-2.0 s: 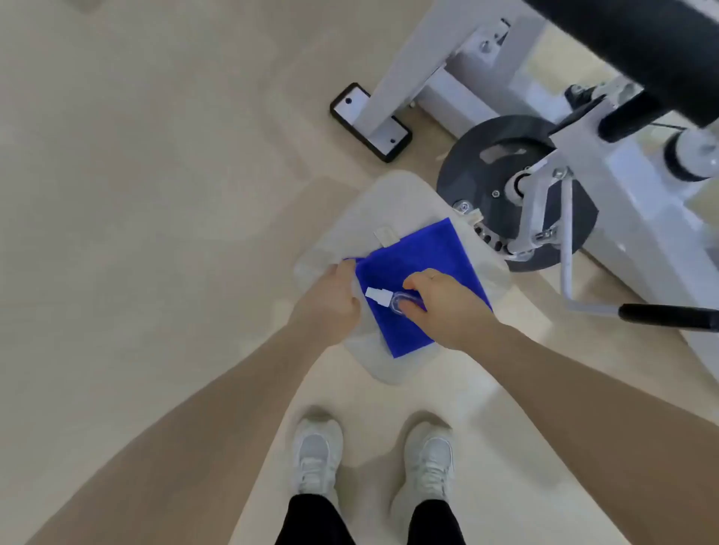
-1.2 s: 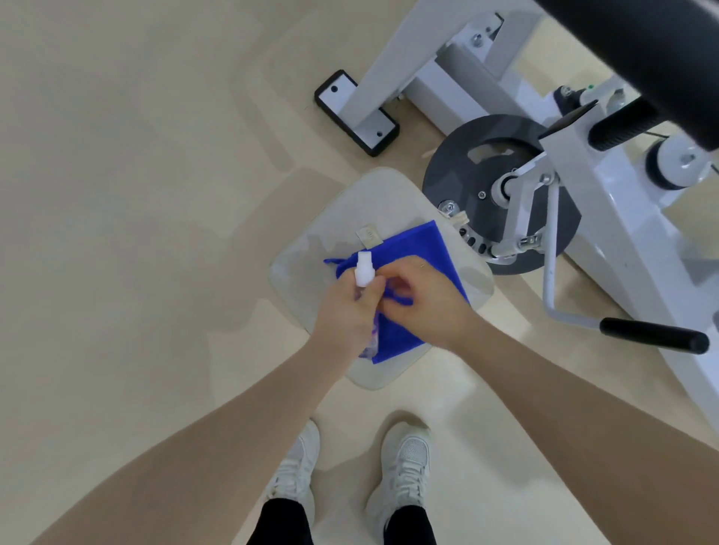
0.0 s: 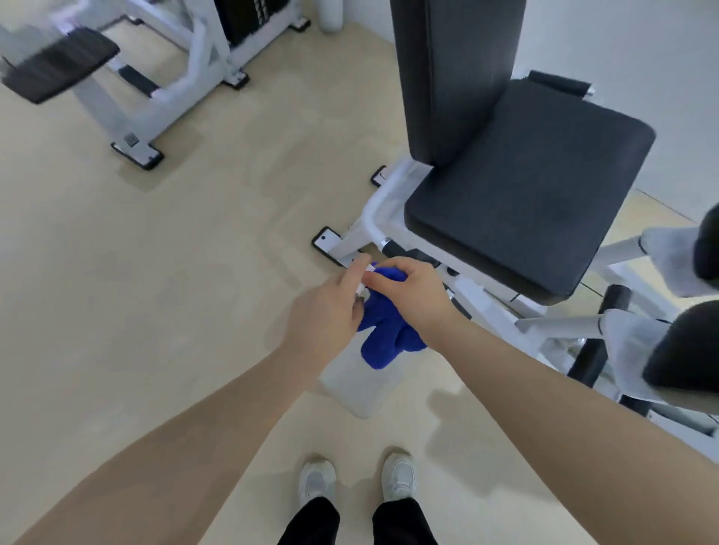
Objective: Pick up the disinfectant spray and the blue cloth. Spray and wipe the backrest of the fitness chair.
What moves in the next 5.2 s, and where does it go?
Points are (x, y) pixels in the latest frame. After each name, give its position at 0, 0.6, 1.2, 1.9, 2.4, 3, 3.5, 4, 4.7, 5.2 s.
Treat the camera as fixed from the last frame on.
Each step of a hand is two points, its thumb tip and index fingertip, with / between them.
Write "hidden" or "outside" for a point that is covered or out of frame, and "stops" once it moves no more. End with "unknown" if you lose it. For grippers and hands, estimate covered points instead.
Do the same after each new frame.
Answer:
small clear spray bottle with white nozzle: (362, 292) (422, 259) (513, 59) outside outside outside outside outside outside outside
blue cloth: (389, 319) (458, 295) (592, 120) outside outside (565, 20) outside outside outside outside
left hand: (354, 295)/(367, 250) (438, 271)/(480, 197) (513, 61)/(537, 3) outside outside outside outside outside outside outside
right hand: (362, 273)/(367, 282) (454, 222)/(439, 220) (625, 65)/(641, 87) outside outside outside outside outside outside outside

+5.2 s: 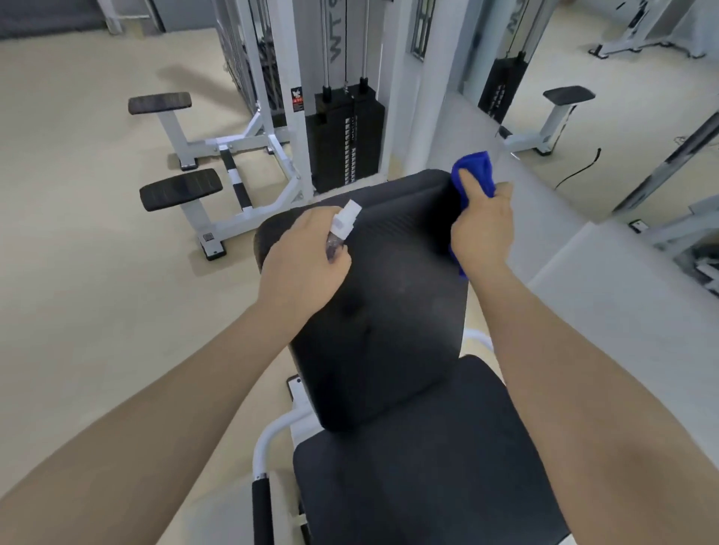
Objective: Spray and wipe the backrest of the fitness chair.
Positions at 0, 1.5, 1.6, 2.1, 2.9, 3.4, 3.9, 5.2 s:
small clear spray bottle with white nozzle: (334, 244) (353, 240) (354, 241) (254, 264) (238, 330) (256, 334) (258, 335) (290, 355)
blue cloth: (471, 197) (470, 222) (446, 214) (371, 240) (346, 253) (359, 270) (293, 312) (419, 278)
left hand: (336, 242)/(334, 212) (347, 239)/(345, 195) (347, 241)/(345, 197) (267, 257)/(264, 241) (259, 314)/(257, 290) (278, 315)/(271, 292) (280, 319)/(274, 301) (302, 344)/(297, 326)
right hand: (474, 212)/(466, 167) (476, 204)/(476, 168) (439, 219)/(441, 177) (365, 231)/(359, 190) (345, 248)/(334, 199) (371, 284)/(343, 241) (306, 337)/(281, 300) (417, 312)/(421, 253)

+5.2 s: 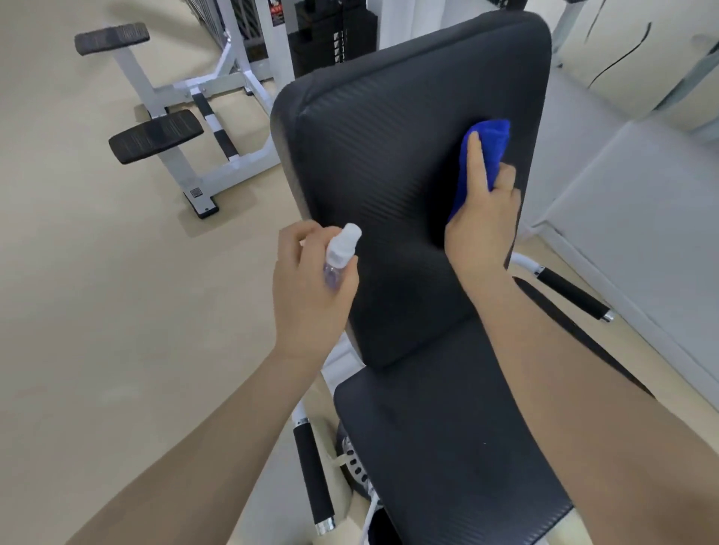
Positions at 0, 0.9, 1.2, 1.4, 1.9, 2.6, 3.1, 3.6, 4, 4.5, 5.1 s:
small clear spray bottle with white nozzle: (334, 273) (445, 264) (431, 285) (393, 283) (305, 283) (295, 326) (310, 350) (337, 323) (373, 312) (413, 287) (468, 277)
blue cloth: (479, 169) (552, 178) (492, 225) (511, 192) (431, 203) (368, 252) (378, 279) (392, 265) (423, 218) (452, 243) (559, 358)
left hand: (348, 256)/(337, 237) (437, 270)/(441, 238) (435, 278)/(444, 253) (399, 265)/(397, 252) (326, 262)/(320, 243) (311, 322)/(318, 276) (329, 334)/(323, 322) (347, 318)/(340, 278) (371, 310)/(386, 278) (435, 300)/(433, 265) (477, 272)/(503, 249)
right hand: (476, 213)/(482, 133) (549, 207)/(548, 149) (485, 257)/(483, 203) (505, 212)/(518, 155) (428, 219)/(430, 154) (386, 282)/(351, 250) (393, 296)/(360, 276) (411, 289)/(381, 263) (438, 246)/(415, 203) (469, 265)/(445, 227) (562, 336)/(548, 306)

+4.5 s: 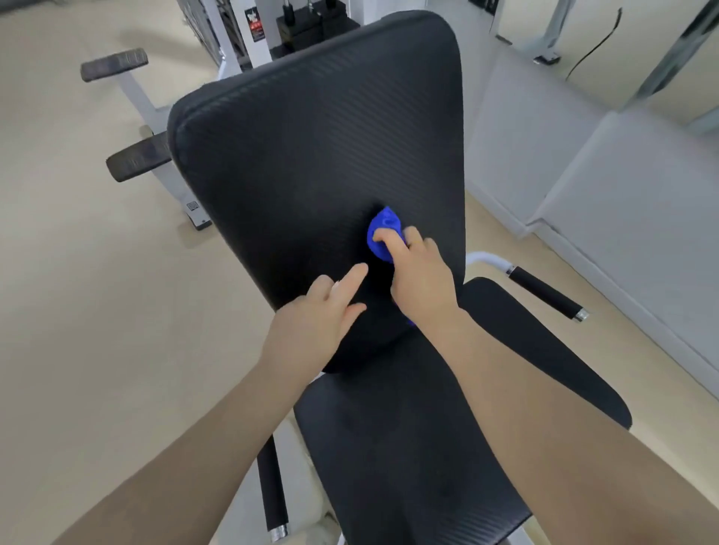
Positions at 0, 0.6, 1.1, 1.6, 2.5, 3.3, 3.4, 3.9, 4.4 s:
small clear spray bottle with white nozzle: (335, 290) (409, 278) (391, 292) (336, 323) (363, 313) (372, 309) (381, 295) (387, 303) (373, 314)
blue cloth: (389, 245) (511, 360) (479, 365) (464, 374) (383, 325) (418, 295) (405, 317) (409, 339) (403, 365)
left hand: (357, 302)/(357, 267) (416, 274)/(446, 249) (370, 304)/(407, 281) (324, 339)/(353, 316) (337, 324)/(352, 290) (384, 307)/(397, 274) (387, 298)/(399, 266) (415, 280)/(415, 258) (383, 262)/(395, 263)
right hand: (406, 266)/(382, 229) (513, 337)/(500, 306) (479, 345)/(465, 316) (460, 352)/(453, 321) (387, 323)/(380, 299) (417, 299)/(413, 276) (409, 312)/(403, 291) (403, 318)/(393, 299) (359, 333)/(356, 323)

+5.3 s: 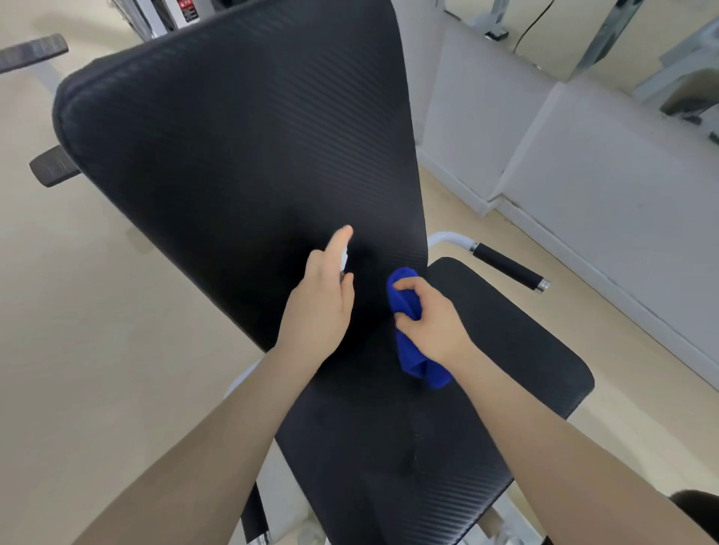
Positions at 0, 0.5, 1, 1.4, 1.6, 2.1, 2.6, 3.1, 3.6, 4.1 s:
small clear spray bottle with white nozzle: (340, 273) (378, 262) (395, 269) (382, 263) (379, 288) (356, 288) (332, 279) (338, 266) (328, 271) (219, 309)
blue cloth: (413, 329) (446, 335) (450, 322) (448, 330) (458, 347) (393, 304) (397, 293) (404, 298) (403, 294) (285, 272)
left hand: (347, 271)/(342, 223) (377, 270)/(401, 229) (378, 285)/(423, 256) (388, 271)/(422, 249) (375, 294)/(409, 274) (319, 303)/(339, 267) (305, 293)/(316, 261) (314, 288)/(320, 252) (323, 279)/(320, 256) (239, 296)/(237, 286)
right hand: (396, 316)/(393, 285) (429, 309)/(429, 284) (435, 296)/(436, 275) (443, 300)/(448, 279) (455, 311)/(460, 293) (411, 278)/(422, 263) (428, 266)/(426, 253) (426, 269)/(427, 255) (420, 274)/(428, 259) (245, 288)/(230, 268)

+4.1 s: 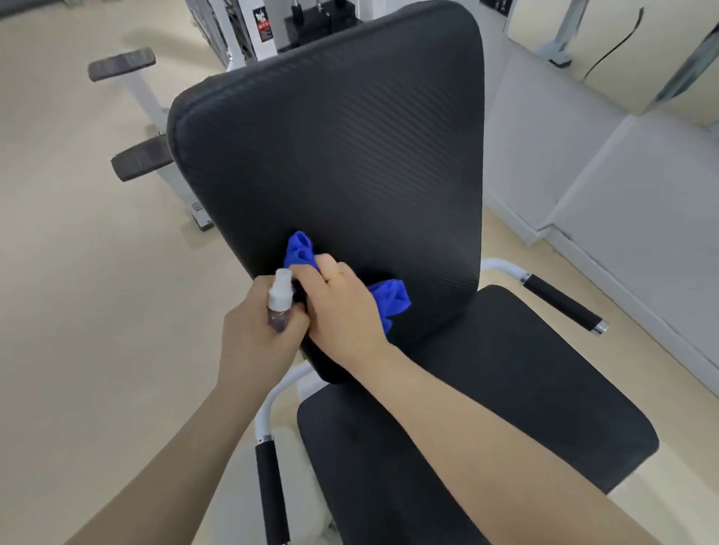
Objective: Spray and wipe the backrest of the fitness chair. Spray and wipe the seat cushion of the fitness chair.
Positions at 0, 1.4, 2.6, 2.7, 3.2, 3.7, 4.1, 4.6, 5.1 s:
small clear spray bottle with white nozzle: (279, 315) (278, 365) (355, 373) (365, 368) (381, 355) (428, 369) (529, 360) (520, 389) (511, 417)
blue cloth: (343, 285) (404, 304) (416, 323) (398, 339) (417, 321) (501, 380) (658, 436) (621, 422) (623, 449)
left hand: (298, 304)/(298, 294) (297, 348)/(294, 348) (364, 367)/(369, 342) (372, 364)/(379, 338) (378, 352)/(401, 324) (437, 369)/(445, 349) (559, 360)/(573, 334) (499, 333)/(499, 315) (494, 445)/(509, 424)
right hand: (304, 297)/(291, 276) (404, 297)/(404, 276) (410, 351)/(409, 313) (405, 369)/(393, 333) (428, 330)/(415, 310) (505, 370)/(495, 346) (668, 421)/(651, 393) (629, 402)/(611, 375) (632, 430)/(614, 400)

